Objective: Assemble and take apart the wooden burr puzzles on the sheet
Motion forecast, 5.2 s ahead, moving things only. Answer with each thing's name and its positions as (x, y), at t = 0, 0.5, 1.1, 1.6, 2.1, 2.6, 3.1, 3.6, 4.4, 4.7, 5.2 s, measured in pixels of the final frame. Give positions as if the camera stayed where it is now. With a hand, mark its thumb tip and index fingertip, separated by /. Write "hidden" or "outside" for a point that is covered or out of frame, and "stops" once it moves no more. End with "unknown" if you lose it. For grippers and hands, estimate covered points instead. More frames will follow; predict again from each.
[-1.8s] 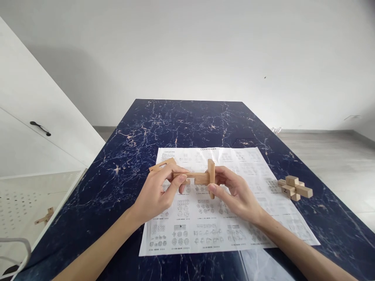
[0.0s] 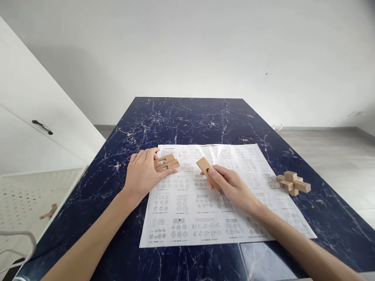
wooden slat with oval slot: (163, 161) (167, 158) (168, 156) (168, 156) (168, 156) (168, 156) (174, 157) stops
wooden slat with side notch: (166, 167) (168, 166) (170, 165) stops
slotted wooden slat with logo: (209, 173) (204, 175) (197, 180) (178, 182) (175, 182) (168, 175) (174, 172) (170, 170) stops
left hand: (177, 171)/(161, 155) (178, 171)/(169, 153) (191, 186)/(191, 170) (179, 185)/(183, 180) (186, 189)/(185, 181) (181, 179)/(179, 161) (183, 168)/(177, 149) (179, 165)/(176, 147) (180, 167)/(178, 146) (178, 166)/(177, 147) (177, 167)/(176, 149)
right hand: (209, 169)/(208, 185) (205, 174)/(199, 180) (201, 182)/(194, 174) stops

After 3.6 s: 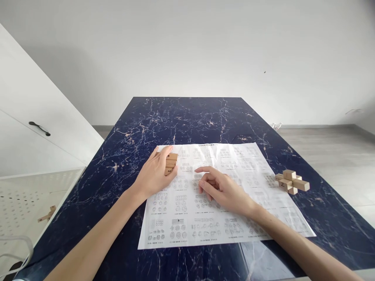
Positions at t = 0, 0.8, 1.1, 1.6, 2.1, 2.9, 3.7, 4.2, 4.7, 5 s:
wooden slat with side notch: (170, 163) (170, 163) (170, 164) (171, 163) (170, 163) (160, 164) stops
slotted wooden slat with logo: (168, 171) (168, 171) (168, 171) (168, 170) (167, 171) (155, 173) stops
pale notched wooden block: (291, 181) (291, 181) (291, 181) (291, 181) (291, 181) (291, 181) (286, 179) (223, 180) (186, 181) (188, 184)
narrow-waisted wooden key block: (296, 183) (296, 183) (296, 183) (296, 183) (296, 183) (296, 183) (293, 179) (229, 179) (191, 178) (193, 180)
notched wooden block with logo: (285, 184) (285, 184) (285, 184) (285, 184) (285, 184) (285, 184) (278, 178) (215, 179) (180, 179) (181, 180)
left hand: (177, 165)/(174, 147) (178, 167)/(176, 146) (176, 167)/(176, 147) (176, 167)/(174, 149) (176, 166)/(175, 150) (179, 169)/(172, 149) (176, 174)/(176, 157) (188, 188)/(186, 168) (196, 196)/(187, 165) (200, 198)/(188, 167)
right hand: (201, 182)/(194, 175) (200, 182)/(193, 174) (201, 182)/(194, 175) (200, 182)/(194, 176) (200, 183)/(195, 177) (211, 188)/(203, 179) (297, 182)/(301, 181) (232, 187)/(237, 187) (191, 187)/(195, 190) (195, 187)/(202, 194)

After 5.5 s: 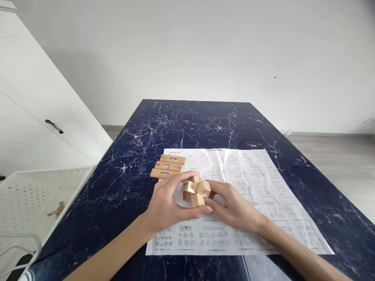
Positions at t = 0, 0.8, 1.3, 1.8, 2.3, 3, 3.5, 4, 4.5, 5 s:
pale notched wooden block: (196, 194) (197, 194) (199, 198) (199, 196) (200, 194) (199, 188) (211, 172) (200, 185) stops
narrow-waisted wooden key block: (202, 188) (203, 188) (204, 192) (204, 189) (205, 189) (200, 183) (213, 171) (201, 183) (200, 186) (198, 187)
notched wooden block with logo: (190, 187) (193, 186) (197, 188) (199, 186) (199, 181) (192, 185) (217, 171) (206, 182) stops
left hand: (212, 210)/(199, 176) (212, 210)/(197, 177) (211, 215)/(202, 179) (212, 214)/(201, 175) (210, 207)/(202, 175) (192, 172)/(202, 205) (200, 191)/(193, 174) (210, 201)/(201, 168) (208, 198)/(202, 174) (207, 201)/(203, 172)
right hand: (202, 198)/(207, 206) (204, 194)/(202, 196) (205, 196)/(203, 201) (205, 194)/(202, 197) (205, 195)/(208, 203) (201, 203)/(202, 177) (219, 170)/(213, 184) (204, 184)/(199, 194) (205, 185)/(193, 191) (210, 190)/(204, 180)

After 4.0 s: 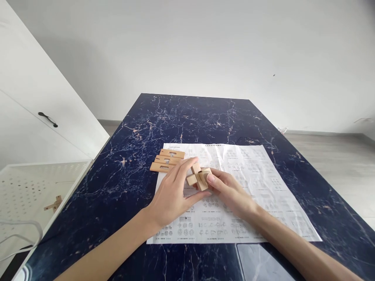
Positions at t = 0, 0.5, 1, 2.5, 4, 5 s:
pale notched wooden block: (199, 177) (198, 180) (199, 179) (194, 177) (175, 196) (170, 193)
narrow-waisted wooden key block: (200, 176) (200, 178) (198, 179) (194, 176) (200, 176) (194, 182)
notched wooden block with logo: (205, 175) (205, 176) (206, 177) (202, 173) (207, 176) (200, 182)
left hand: (209, 192)/(201, 161) (207, 189)/(202, 166) (206, 193)/(203, 165) (208, 192)/(199, 163) (182, 189)/(166, 172) (200, 196)/(186, 215)
right hand: (204, 176)/(198, 185) (205, 177)/(193, 182) (210, 182)/(204, 172) (207, 182)/(200, 172) (209, 181)/(207, 177) (206, 190)/(203, 195)

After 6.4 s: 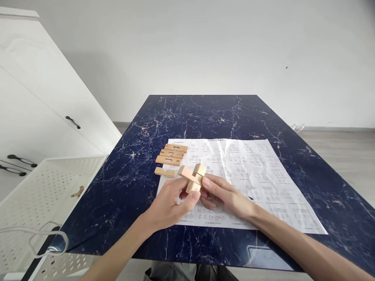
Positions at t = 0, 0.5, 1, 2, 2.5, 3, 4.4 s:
narrow-waisted wooden key block: (189, 175) (196, 177) (204, 174) (202, 172) (202, 171) hidden (175, 190)
notched wooden block with logo: (196, 178) (193, 174) (197, 173) (198, 173) (198, 173) (198, 172) (144, 187)
left hand: (200, 191)/(191, 195) (202, 190)/(193, 166) (201, 184)/(203, 161) (203, 179)/(202, 162) (203, 181)/(203, 162) (212, 194)/(205, 159) (157, 194)/(140, 175)
right hand: (202, 180)/(204, 197) (198, 183)/(195, 177) (204, 172)/(215, 182) stops

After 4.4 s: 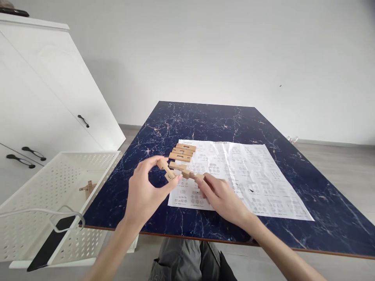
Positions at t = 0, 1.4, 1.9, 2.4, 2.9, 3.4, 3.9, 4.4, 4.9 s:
wooden slat with side notch: (183, 152) (183, 152) (183, 152) (183, 152) (183, 152) (183, 152) (178, 148) (176, 148) (183, 148)
narrow-waisted wooden key block: (191, 175) (175, 161) stops
left hand: (178, 175)/(165, 159) (216, 174)/(214, 162) (221, 166)/(218, 169) (219, 163)/(215, 168) (215, 159)/(209, 163) (213, 152)/(211, 152) (215, 158)/(207, 140) (212, 159)/(201, 141) (218, 162)/(210, 145)
right hand: (197, 179)/(205, 194) (223, 165)/(226, 173) (229, 155)/(232, 164) stops

